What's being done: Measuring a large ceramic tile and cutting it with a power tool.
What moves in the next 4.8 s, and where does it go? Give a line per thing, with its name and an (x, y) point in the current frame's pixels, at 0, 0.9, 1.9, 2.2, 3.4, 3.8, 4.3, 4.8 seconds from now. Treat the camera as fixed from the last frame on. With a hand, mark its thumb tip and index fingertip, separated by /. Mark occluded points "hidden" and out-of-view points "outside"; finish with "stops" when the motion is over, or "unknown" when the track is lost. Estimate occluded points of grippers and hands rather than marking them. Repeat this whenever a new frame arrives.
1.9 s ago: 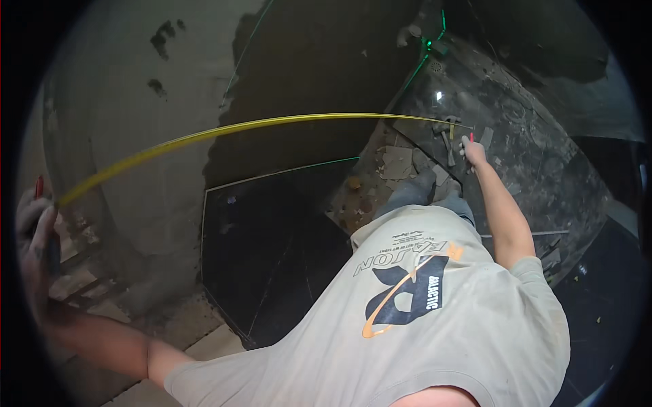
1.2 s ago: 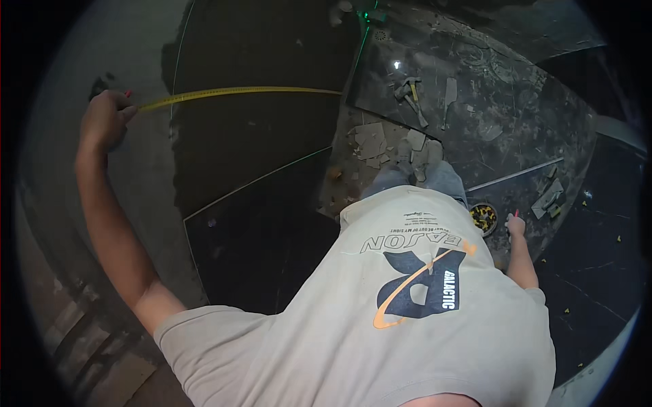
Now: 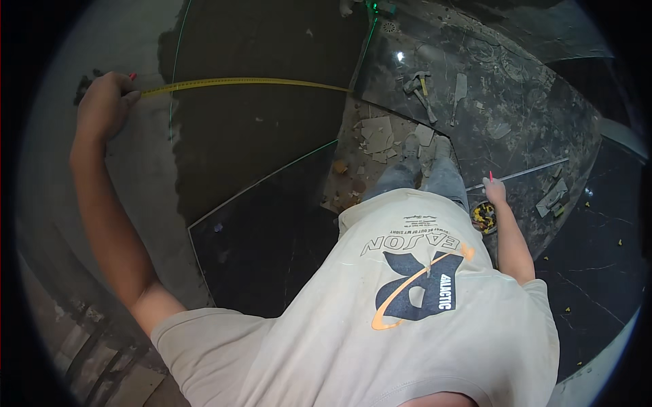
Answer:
tape measure with blue case and yellow blade: (127, 103) (126, 98) (138, 94) (149, 105) outside outside outside outside
small red marker cap: (132, 76) (136, 69) (147, 62) (168, 61) outside outside hidden hidden
left hand: (132, 94)/(127, 90) (131, 89)/(127, 87) (142, 81)/(137, 80) (162, 81)/(156, 82) outside outside outside outside

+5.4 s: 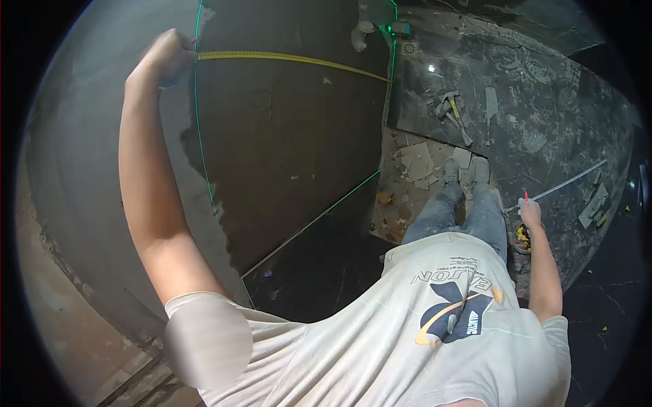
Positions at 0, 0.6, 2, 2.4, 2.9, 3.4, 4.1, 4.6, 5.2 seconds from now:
tape measure with blue case and yellow blade: (175, 76) (175, 73) (174, 81) (177, 84) (176, 85) (177, 86) (167, 102) (363, 42) (606, 86)
red marker pen: (527, 196) (525, 195) (523, 196) (523, 196) (523, 196) (526, 198) (531, 202) (553, 184) (627, 143)
small red marker cap: (194, 42) (195, 41) hidden hidden (198, 51) (199, 51) (189, 48) outside (584, 39)
left hand: (189, 54)/(185, 52) (192, 52)/(187, 49) (194, 61)/(188, 58) (191, 64)/(186, 64) (191, 65)/(187, 65) (193, 63)/(185, 65) (180, 70)/(172, 68) (405, 20)/(404, 13) (593, 64)/(588, 63)

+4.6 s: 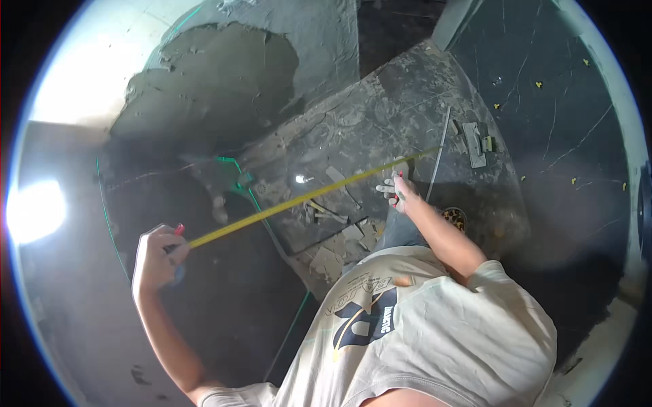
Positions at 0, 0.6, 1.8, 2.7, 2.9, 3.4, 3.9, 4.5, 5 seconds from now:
tape measure with blue case and yellow blade: (177, 271) (251, 179) outside outside (268, 2) (265, 7) (265, 5) (244, 22) (242, 22)
red marker pen: (398, 193) (426, 85) outside outside outside outside outside outside outside
small red marker cap: (180, 230) (251, 143) hidden outside outside (267, 4) (266, 5) hidden hidden
left hand: (183, 248)/(182, 244) (258, 157)/(257, 160) outside outside outside/(270, 0) (270, 5)/(267, 7) (268, 5)/(266, 7) (248, 20)/(246, 23) (243, 19)/(243, 22)
right hand: (392, 173)/(386, 181) (425, 71)/(419, 70) outside outside outside outside outside outside outside

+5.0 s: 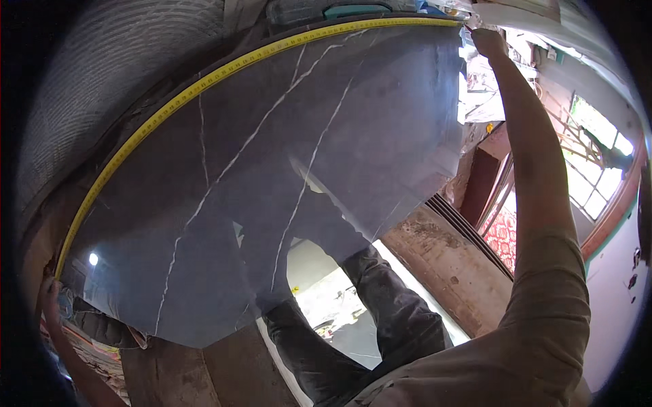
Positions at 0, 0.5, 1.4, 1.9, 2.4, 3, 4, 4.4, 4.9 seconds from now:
tape measure with blue case and yellow blade: (63, 298) (59, 303) (110, 328) (120, 332) (134, 374) outside (316, 402) outside outside
red marker pen: (472, 30) (471, 26) (474, 97) (475, 106) (473, 154) (440, 232) (478, 263) (569, 323) (570, 385)
left hand: (53, 282)/(54, 276) (51, 284)/(50, 280) (101, 308)/(101, 311) (113, 312)/(112, 313) (125, 360)/(126, 362) outside (325, 398)/(313, 393) outside outside/(405, 392)
right hand: (469, 33)/(472, 33) (473, 31)/(473, 29) (474, 99)/(473, 97) (475, 107)/(473, 106) (473, 156)/(472, 154) (441, 239)/(437, 237) (475, 271)/(467, 261) (570, 334)/(552, 340) (568, 391)/outside

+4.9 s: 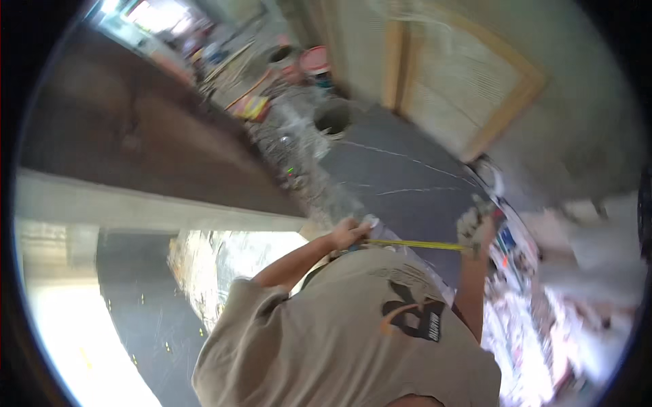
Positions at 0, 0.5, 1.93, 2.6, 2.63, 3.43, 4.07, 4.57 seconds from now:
tape measure with blue case and yellow blade: (354, 244) (372, 226) (387, 209) hidden hidden hidden hidden (476, 19)
red marker pen: (496, 214) hidden (413, 224) (413, 221) (414, 219) (507, 140) (508, 60) (499, 38)
left hand: (370, 224)/(365, 237) (378, 215)/(378, 219) (395, 193)/(396, 197) (414, 192)/(417, 191) (414, 191)/(417, 191) (493, 98)/(507, 107) (500, 41)/(502, 33) (323, 202)/(330, 201)
right hand: (493, 205)/(477, 197) (479, 233)/(470, 231) (424, 211)/(426, 211) (422, 208)/(424, 210) (422, 207)/(424, 209) (501, 242)/(508, 243) (389, 336)/(386, 335) (417, 313)/(415, 312)

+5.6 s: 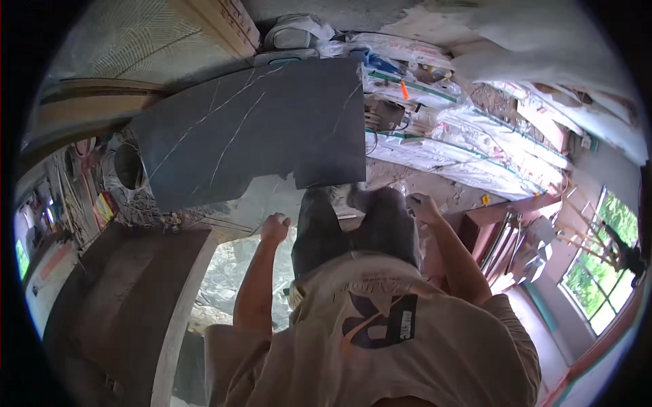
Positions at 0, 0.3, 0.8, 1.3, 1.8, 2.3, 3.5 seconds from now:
handheld electric tile saw: (387, 114) (387, 114) (387, 114) (426, 104) (384, 118) (389, 83) (368, 56)
left hand: (288, 219)/(280, 215) (327, 206)/(318, 199) (344, 203)/(338, 197) (364, 199)/(360, 194) (341, 209)/(337, 206) (341, 206)/(336, 205) (340, 196)/(336, 195)
right hand: (408, 199)/(407, 201) (380, 115)/(384, 118) (403, 103)/(404, 107) (451, 115)/(452, 117) (394, 120)/(389, 120) (410, 86)/(408, 86) (385, 49)/(385, 48)

